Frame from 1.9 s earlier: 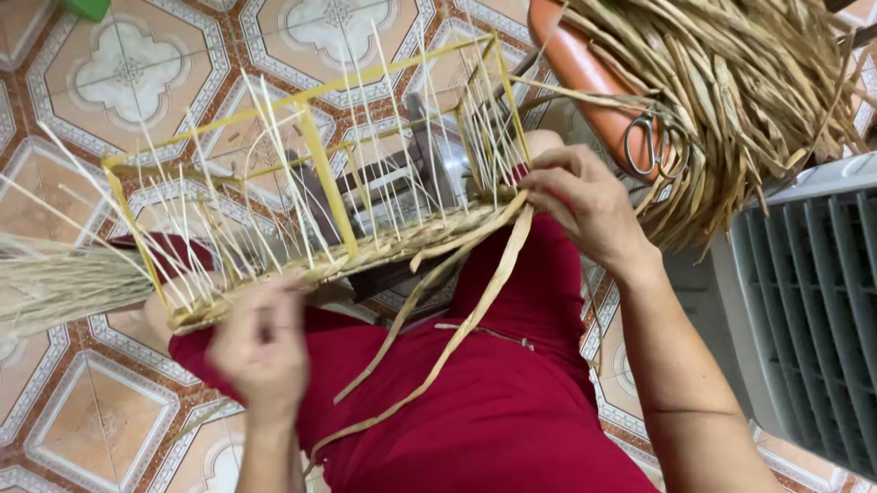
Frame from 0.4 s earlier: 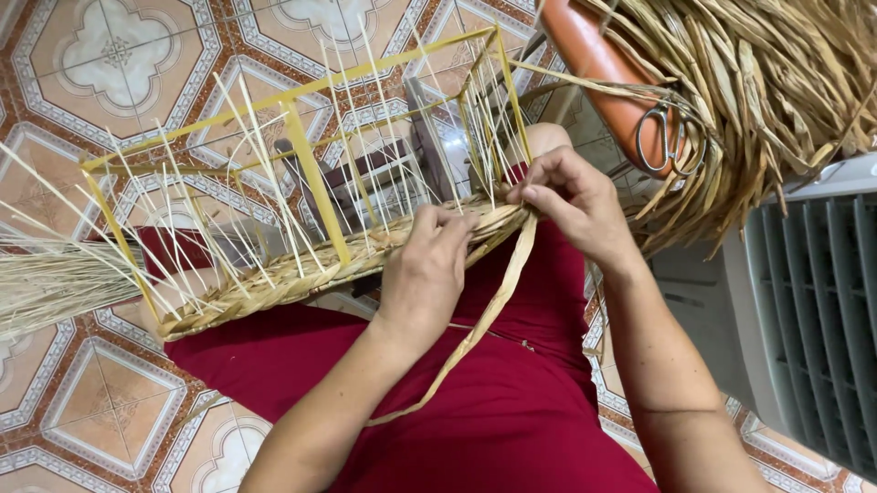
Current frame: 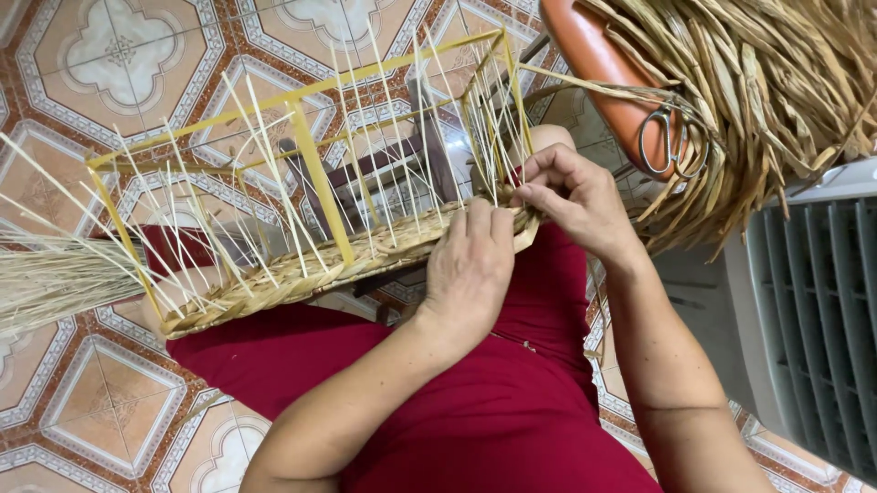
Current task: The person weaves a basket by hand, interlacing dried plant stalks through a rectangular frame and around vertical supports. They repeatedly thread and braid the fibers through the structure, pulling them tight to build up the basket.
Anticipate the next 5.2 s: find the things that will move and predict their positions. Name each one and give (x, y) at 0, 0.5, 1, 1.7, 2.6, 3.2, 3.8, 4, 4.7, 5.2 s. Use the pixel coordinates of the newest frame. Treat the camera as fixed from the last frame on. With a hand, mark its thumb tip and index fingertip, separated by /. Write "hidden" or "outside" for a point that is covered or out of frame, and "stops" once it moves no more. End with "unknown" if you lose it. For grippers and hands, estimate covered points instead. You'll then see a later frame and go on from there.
dried plant stalk: (592, 86) (592, 86) (592, 86) (592, 86) (592, 86) (592, 86) (592, 86) (596, 83) (704, 25) (504, 254)
dried plant stalk: (523, 236) (488, 229) (415, 260) (259, 343) (245, 345) (258, 350) (297, 343) stops
left hand: (494, 236)/(497, 220) (467, 238)/(471, 214) (470, 213)/(494, 187) (399, 279)/(373, 199) (444, 226)/(446, 217) (502, 229)/(500, 220) (420, 259)/(403, 236) (382, 314)/(362, 294) (456, 343)/(466, 319) (514, 219)/(533, 203)
right hand: (526, 187)/(527, 176) (522, 217)/(498, 183) (508, 206)/(506, 194) (500, 208)/(488, 196) (482, 223)/(473, 197) (490, 196)/(485, 193) (520, 181)/(512, 157) (650, 76)/(636, 64) (724, 78)/(726, 74) (510, 341)/(508, 327)

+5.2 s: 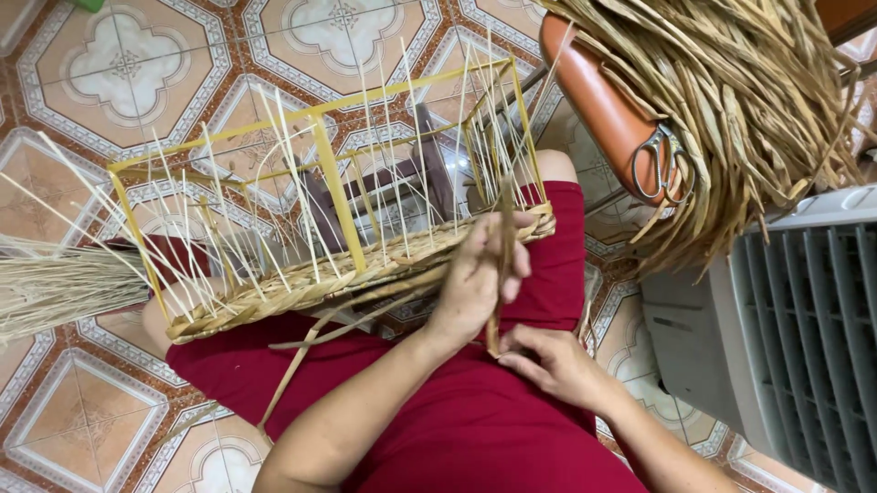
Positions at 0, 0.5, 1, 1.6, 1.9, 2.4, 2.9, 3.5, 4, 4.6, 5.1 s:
dried plant stalk: (503, 274) (503, 275) (447, 308) (370, 334) (131, 364) (255, 341) (303, 311) (302, 319) (296, 323) (319, 190) (301, 174)
left hand: (514, 241)/(531, 225) (480, 255)/(501, 251) (441, 252)/(479, 210) (235, 268)/(289, 272) outside/(24, 404) (399, 306)/(409, 284) (478, 236)/(474, 227) (487, 251)/(480, 237) (454, 253)/(456, 235) (452, 258)/(443, 266) (383, 189)/(438, 184)
right hand: (505, 359)/(503, 345) (519, 272)/(519, 251) (474, 285)/(468, 257) (417, 331)/(400, 314) (473, 345)/(460, 336) (486, 213)/(489, 195) (518, 257)/(524, 247) (496, 217)/(502, 211) (516, 212)/(514, 203) (473, 228)/(477, 216) (471, 215)/(463, 211)

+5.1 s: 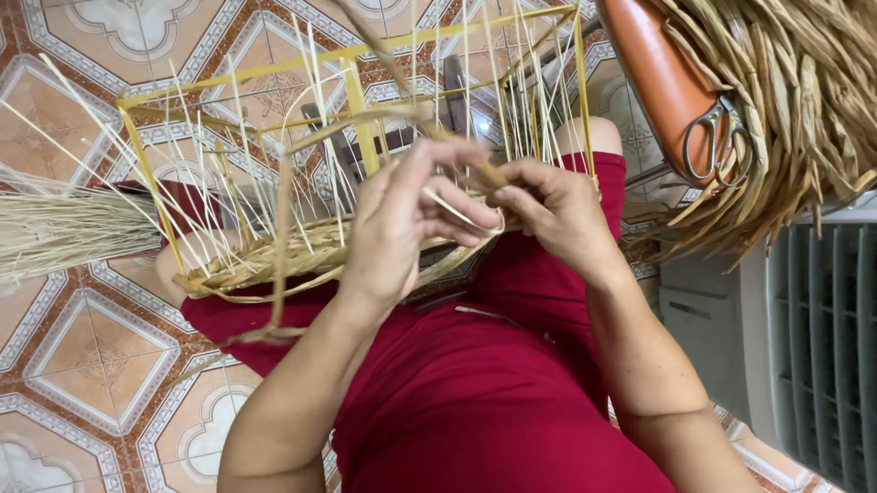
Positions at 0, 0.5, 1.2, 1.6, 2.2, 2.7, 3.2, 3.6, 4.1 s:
dried plant stalk: (336, 126) (287, 215) (292, 236) (341, 186) (275, 218) (403, 239) (298, 282) (408, 257) (340, 284)
left hand: (422, 149)/(479, 148) (465, 267)/(418, 193) (451, 208)/(442, 193) (470, 183)/(461, 199) (421, 211)/(391, 158) (391, 254)/(383, 255) (423, 243)/(430, 224) (395, 321)/(410, 281) (252, 428)/(289, 360)
right hand: (503, 187)/(495, 181) (498, 189)/(505, 182) (466, 218)/(464, 195) (485, 200)/(487, 186) (470, 205)/(460, 195) (464, 196)/(469, 193) (483, 188)/(484, 172) (466, 231)/(448, 192) (473, 242)/(447, 193)

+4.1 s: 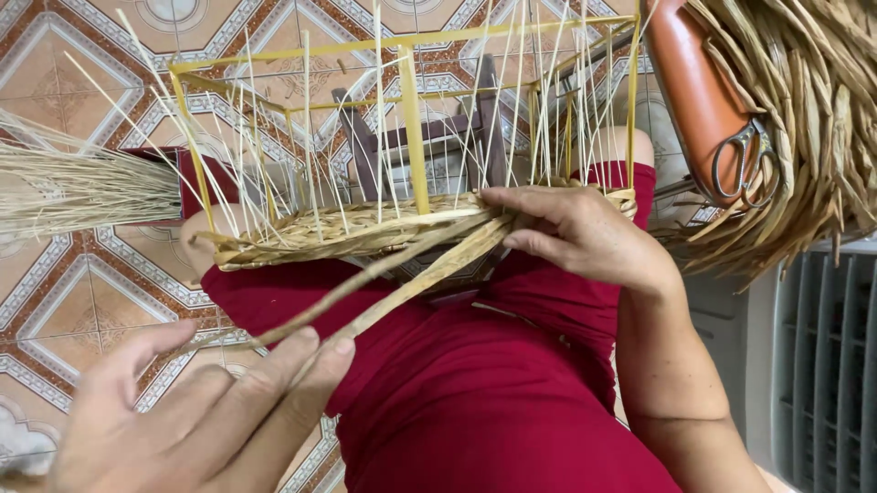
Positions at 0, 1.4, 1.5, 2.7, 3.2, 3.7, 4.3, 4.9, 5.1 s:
dried plant stalk: (377, 271) (444, 306) (448, 302) (372, 190) (303, 206) (298, 239) (352, 142) (359, 129) (360, 129)
left hand: (285, 406)/(327, 341) (420, 230)/(409, 214) (457, 249)/(422, 219) (438, 157)/(456, 180) (400, 234)/(394, 220) (412, 257)/(427, 208) (417, 272)/(395, 246) (436, 251)/(426, 227) (415, 187)/(428, 168)
right hand: (507, 241)/(485, 190) (483, 206)/(482, 193) (484, 193)/(488, 184) (482, 194)/(481, 186) (455, 215)/(451, 205) (473, 188)/(474, 168) (429, 211)/(438, 200) (445, 186)/(459, 166) (443, 186)/(455, 174)

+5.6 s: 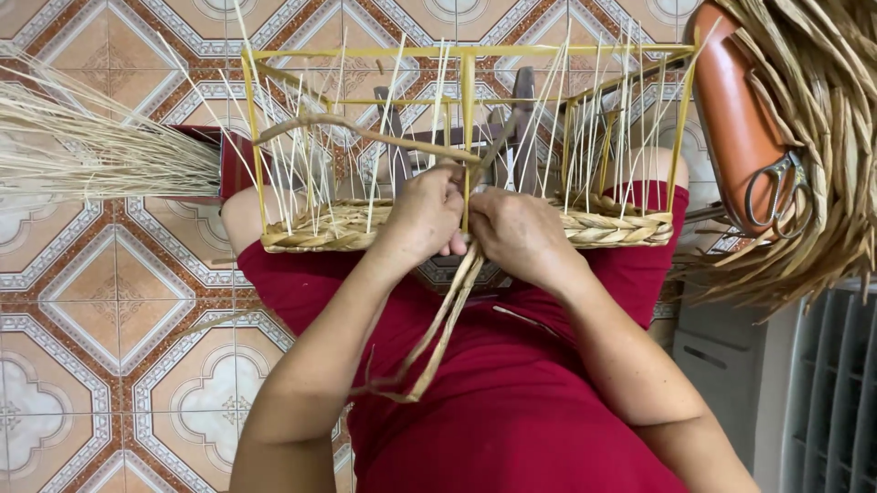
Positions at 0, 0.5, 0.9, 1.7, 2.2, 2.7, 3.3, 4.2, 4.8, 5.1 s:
woven basket with yellow rectangular frame: (466, 148) (461, 151) (462, 139) (488, 151) (472, 153) (471, 146) (481, 145) (470, 147) stops
dried plant stalk: (391, 140) (538, 130) (478, 140) (366, 260) (333, 272) (417, 233) (406, 231) (293, 262) (316, 216) (347, 203)
left hand: (458, 195)/(469, 189) (463, 196)/(446, 184) (390, 191)/(406, 202) (275, 292)/(286, 284) (512, 338)/(490, 240) (407, 244)/(417, 248) (467, 201)/(475, 188) (428, 281)/(403, 229) (428, 275)/(405, 243) (442, 211)/(440, 201)
right hand: (476, 213)/(476, 221) (678, 193)/(702, 167) (662, 174)/(661, 151) (687, 181)/(694, 160) (707, 186)/(727, 165) (477, 239)/(467, 204) (484, 212)/(486, 200) (463, 210)/(467, 203) (439, 227)/(446, 211) (457, 222)/(464, 211)

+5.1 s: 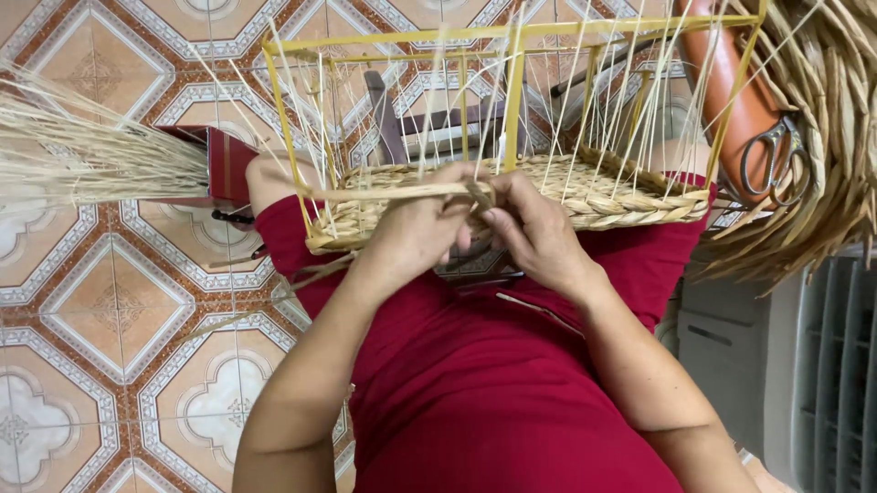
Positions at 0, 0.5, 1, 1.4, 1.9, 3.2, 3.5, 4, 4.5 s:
dried plant stalk: (384, 193) (352, 185) (335, 221) (294, 224) (331, 234) hidden hidden hidden hidden
left hand: (475, 198)/(471, 189) (473, 253)/(470, 218) (452, 252)/(449, 223) (431, 249)/(418, 234) (515, 344)/(511, 329) (429, 333)/(399, 294) (372, 355)/(347, 312) (346, 329)/(342, 312) (452, 221)/(452, 196)
right hand: (487, 210)/(493, 198) (477, 211)/(463, 206) (472, 207)/(475, 188) (449, 234)/(444, 211) (457, 217)/(460, 205) (468, 219)/(464, 205) (465, 220)/(463, 211) (467, 216)/(465, 206) (474, 211)/(475, 204)

